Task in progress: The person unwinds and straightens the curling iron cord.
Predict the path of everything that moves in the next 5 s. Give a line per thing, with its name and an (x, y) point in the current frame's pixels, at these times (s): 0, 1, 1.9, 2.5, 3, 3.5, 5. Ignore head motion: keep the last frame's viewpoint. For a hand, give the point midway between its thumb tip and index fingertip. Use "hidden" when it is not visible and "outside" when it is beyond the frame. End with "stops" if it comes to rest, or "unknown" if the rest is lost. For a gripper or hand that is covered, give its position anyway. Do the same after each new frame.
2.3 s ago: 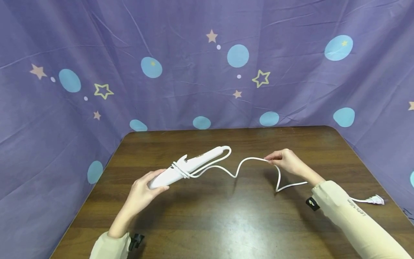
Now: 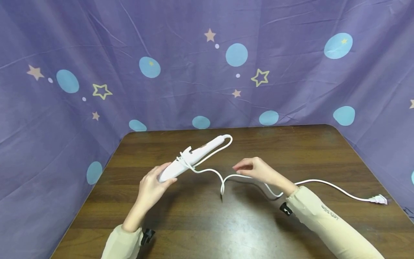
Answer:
white curling iron: (191, 158) (199, 160) (198, 172) (197, 177) (192, 168) (185, 160) (195, 183)
white power cord with plug: (250, 178) (236, 177) (245, 165) (251, 161) (247, 175) (249, 191) (254, 160)
left hand: (169, 171) (176, 172) (173, 180) (170, 185) (168, 179) (162, 173) (167, 189)
right hand: (230, 171) (214, 176) (230, 160) (240, 154) (236, 166) (234, 181) (249, 145)

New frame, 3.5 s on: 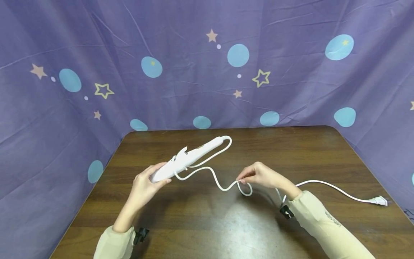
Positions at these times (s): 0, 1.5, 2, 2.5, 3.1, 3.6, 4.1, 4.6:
white curling iron: (186, 160) (196, 183) (197, 181) (199, 178) (199, 178) (200, 178) (197, 180) (186, 162)
white power cord with plug: (249, 191) (255, 161) (253, 174) (253, 180) (257, 162) (259, 162) (260, 178) (265, 165)
left hand: (163, 172) (168, 188) (170, 186) (173, 184) (175, 183) (176, 183) (170, 184) (162, 173)
right hand: (235, 181) (250, 145) (243, 158) (224, 162) (205, 171) (208, 169) (223, 160) (226, 171)

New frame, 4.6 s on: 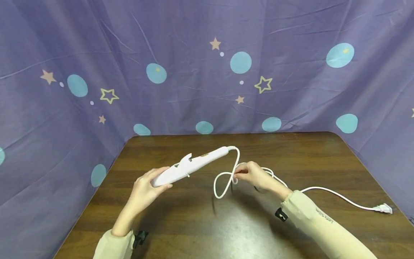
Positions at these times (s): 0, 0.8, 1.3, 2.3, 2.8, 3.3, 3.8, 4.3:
white curling iron: (189, 166) (164, 157) (154, 158) (149, 169) (147, 173) (144, 175) stops
white power cord with plug: (268, 170) (263, 174) (257, 183) (258, 177) stops
left hand: (165, 177) (146, 170) (137, 172) (132, 181) (131, 183) (164, 169) (210, 175) (206, 176)
right hand: (229, 176) (224, 182) (235, 177) (276, 180) (278, 183) (278, 185) (280, 186) (283, 184)

